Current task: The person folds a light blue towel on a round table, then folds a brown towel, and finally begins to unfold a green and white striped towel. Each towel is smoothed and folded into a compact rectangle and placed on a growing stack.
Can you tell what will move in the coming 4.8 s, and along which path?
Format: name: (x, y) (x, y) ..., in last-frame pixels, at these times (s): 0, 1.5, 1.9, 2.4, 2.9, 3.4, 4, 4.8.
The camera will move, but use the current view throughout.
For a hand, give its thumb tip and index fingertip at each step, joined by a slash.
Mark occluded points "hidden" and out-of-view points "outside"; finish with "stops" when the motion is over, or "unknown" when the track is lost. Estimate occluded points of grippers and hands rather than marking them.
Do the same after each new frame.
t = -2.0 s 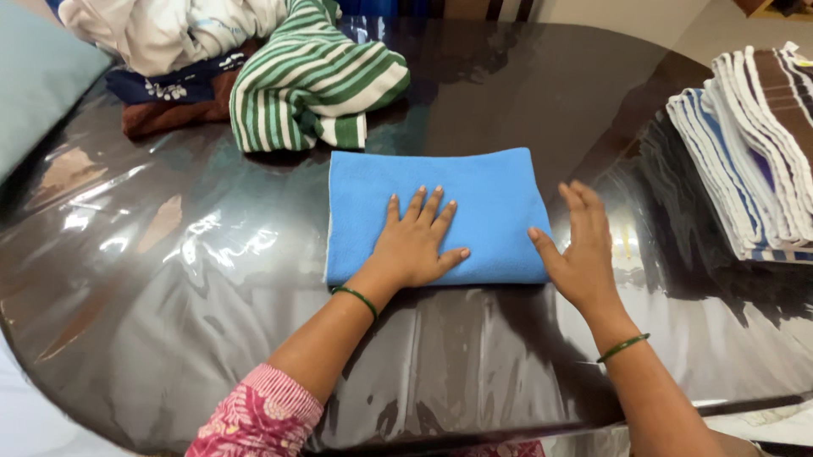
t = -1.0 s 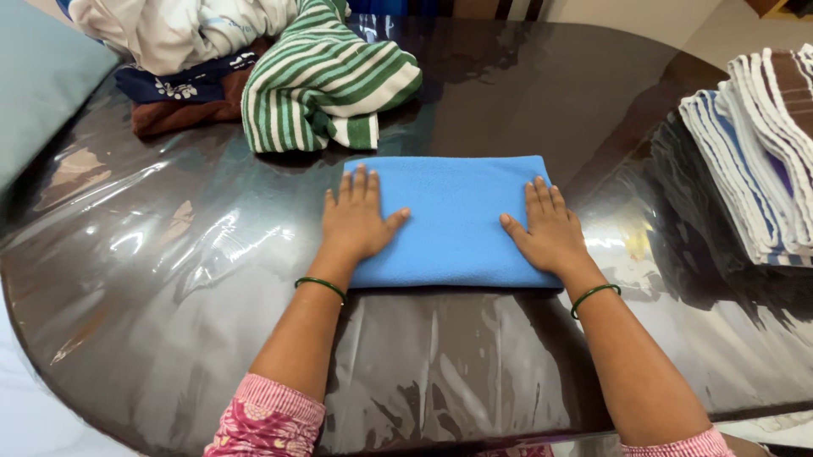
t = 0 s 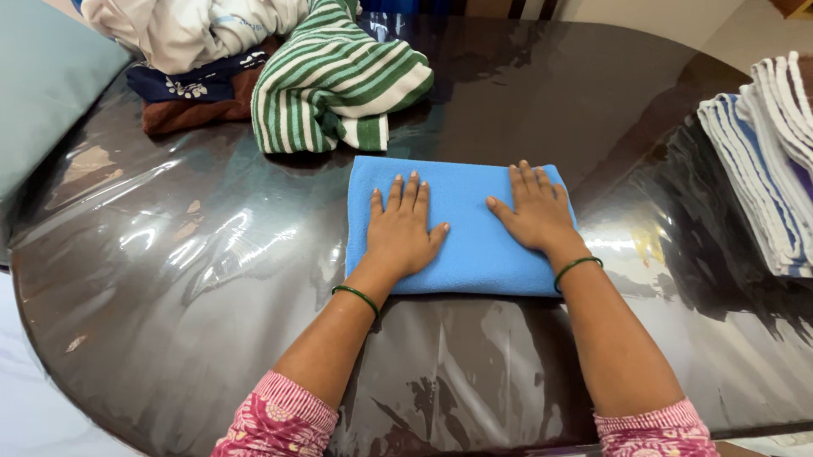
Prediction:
light blue towel: (460, 226) (461, 218) (454, 232) (460, 231) (454, 232) (456, 236) stops
left hand: (444, 226)/(420, 182) (414, 167)/(367, 138) (455, 241)/(435, 195) (450, 218)/(435, 183) (441, 226)/(428, 186) (438, 233)/(429, 185) stops
right hand: (490, 202)/(515, 166) (515, 222)/(524, 192) (453, 255)/(462, 200) (502, 219)/(528, 184) (473, 233)/(487, 189) (423, 226)/(423, 186) (416, 183)/(422, 150) (434, 206)/(450, 167)

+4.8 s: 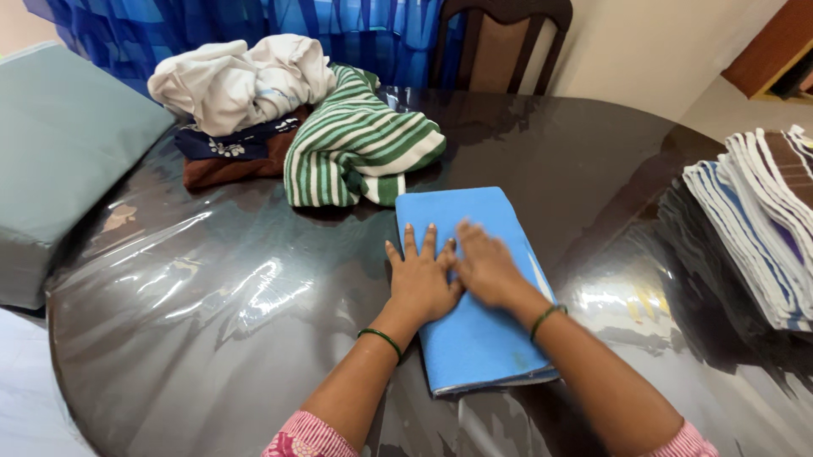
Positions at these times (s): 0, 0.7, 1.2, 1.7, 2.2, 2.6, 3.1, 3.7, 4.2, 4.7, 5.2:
light blue towel: (473, 289) (481, 287) (592, 269) (471, 278) (499, 290) (644, 309) outside outside outside outside outside
left hand: (461, 280)/(449, 237) (459, 274)/(445, 239) (490, 288)/(488, 258) (403, 229)/(452, 234) (447, 247)/(423, 237) (531, 274)/(494, 241) outside outside outside outside outside
right hand: (452, 255)/(466, 219) (505, 287)/(545, 249) (606, 270)/(616, 213) (499, 377)/(477, 298) (548, 346)/(578, 298) (676, 367)/(681, 322) outside outside outside outside outside

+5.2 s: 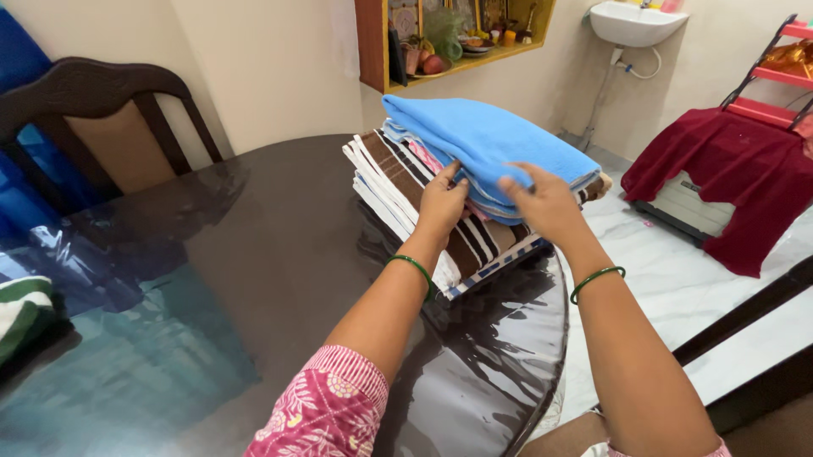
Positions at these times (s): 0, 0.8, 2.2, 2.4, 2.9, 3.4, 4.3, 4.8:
light blue towel: (495, 150) (513, 134) (138, 253) stops
left hand: (466, 180)/(467, 159) (479, 182)/(471, 156) (330, 306)/(322, 289) (200, 363)/(195, 348) outside outside outside outside
right hand: (502, 188)/(512, 168) (579, 98)/(579, 93) (313, 316)/(307, 290) (170, 386)/(160, 363) outside outside outside outside

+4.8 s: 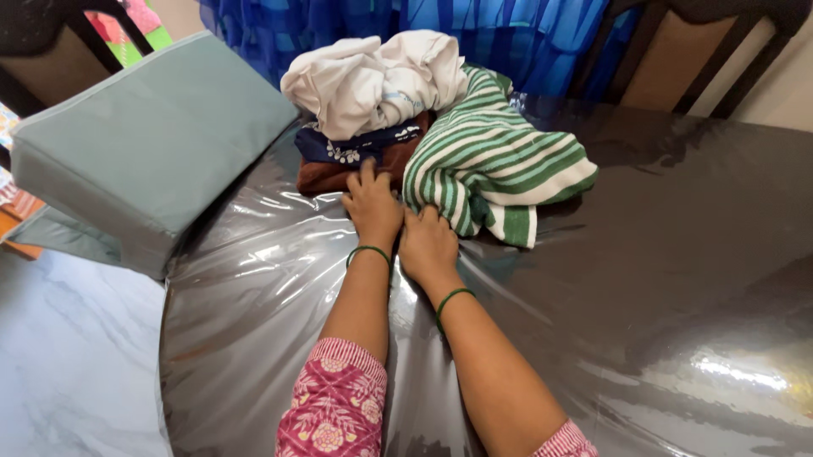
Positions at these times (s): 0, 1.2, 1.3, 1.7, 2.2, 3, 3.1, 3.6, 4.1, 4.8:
brown towel: (362, 173) (388, 187) (393, 181) (462, 169) (539, 180) outside outside outside outside outside
left hand: (393, 189)/(388, 176) (408, 187)/(408, 185) (387, 176)/(387, 165) (378, 177)/(376, 156) (386, 163)/(375, 163) (590, 311)/(558, 249) (608, 337)/(579, 274) (608, 397)/(606, 346) (607, 407)/(598, 343) (602, 416)/(623, 411)
right hand: (405, 223)/(405, 206) (413, 205)/(416, 209) (415, 203)/(412, 204) (426, 192)/(423, 170) (652, 133)/(607, 102) (777, 370)/(759, 333) (760, 398)/(746, 356) (681, 426)/(718, 371) outside outside

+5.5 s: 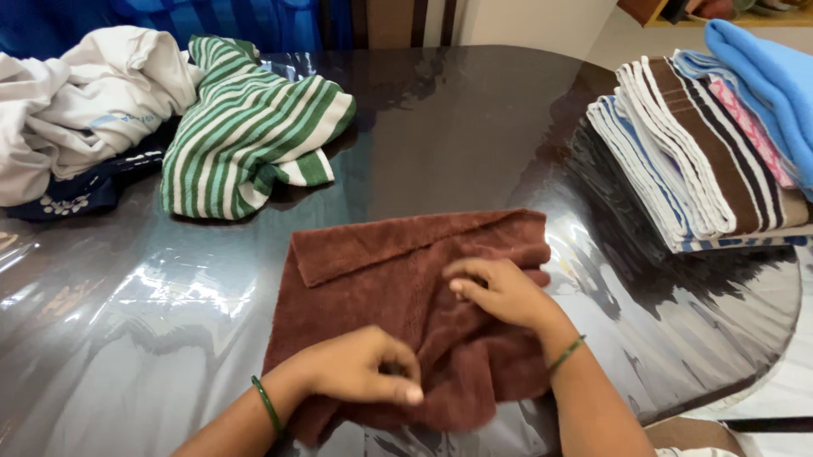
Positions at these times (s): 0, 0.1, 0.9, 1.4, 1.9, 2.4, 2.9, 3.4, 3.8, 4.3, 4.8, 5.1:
brown towel: (413, 317) (416, 320) (412, 305) (409, 306) (410, 311) (426, 313) (422, 314) (415, 323) (430, 301) (419, 295) (420, 292) (407, 304)
left hand: (417, 385)/(412, 370) (400, 322)/(396, 320) (342, 271)/(324, 231) (383, 344)/(377, 274) (385, 334)/(379, 275) outside/(353, 380) outside/(324, 434) (388, 272)/(387, 217) (396, 273)/(363, 222) (391, 275)/(361, 224) (391, 275)/(363, 223) (339, 242)/(295, 205)
right hand: (453, 284)/(449, 267) (464, 265)/(461, 251) (504, 238)/(514, 214) (536, 225)/(553, 196) (523, 341)/(533, 297) (585, 384)/(594, 374) (568, 356)/(578, 323) (402, 313)/(390, 265) (481, 230)/(497, 196) (402, 230)/(405, 193) (391, 256)/(382, 214) (425, 221)/(434, 186)

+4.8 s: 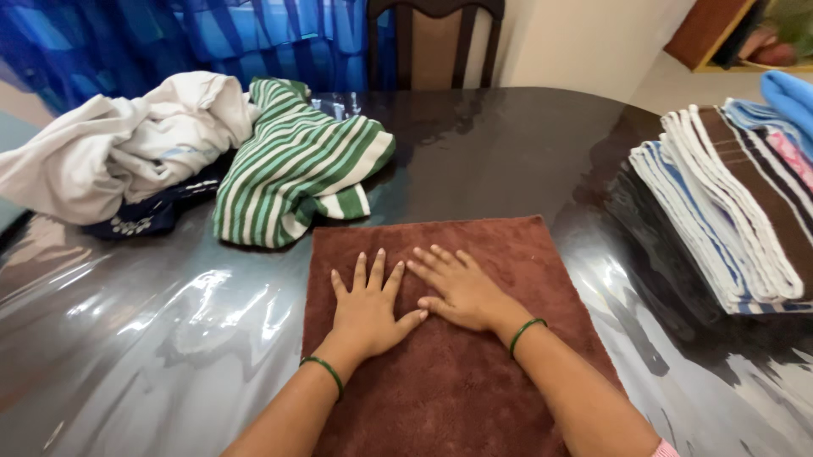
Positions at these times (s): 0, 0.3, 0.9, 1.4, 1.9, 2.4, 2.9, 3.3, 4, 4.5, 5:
brown towel: (451, 336) (436, 347) (437, 350) (430, 344) (454, 352) (456, 356) (453, 363) (450, 364) (451, 366) (465, 352) (462, 361)
left hand: (422, 317)/(398, 262) (374, 280)/(335, 241) (489, 282)/(461, 239) (375, 258)/(342, 226) (420, 326)/(402, 273) (431, 320)/(400, 269) (455, 373)/(442, 300) (454, 373)/(444, 301) (458, 361)/(442, 298) outside/(465, 382) (399, 445)/(366, 360)
right hand: (423, 297)/(417, 255) (459, 264)/(469, 230) (460, 266)/(463, 235) (484, 246)/(505, 219) (405, 316)/(409, 268) (530, 274)/(552, 243) (480, 344)/(493, 296) (539, 331)/(569, 285) (557, 391)/(583, 342) (502, 440)/(516, 376) (568, 422)/(587, 361)

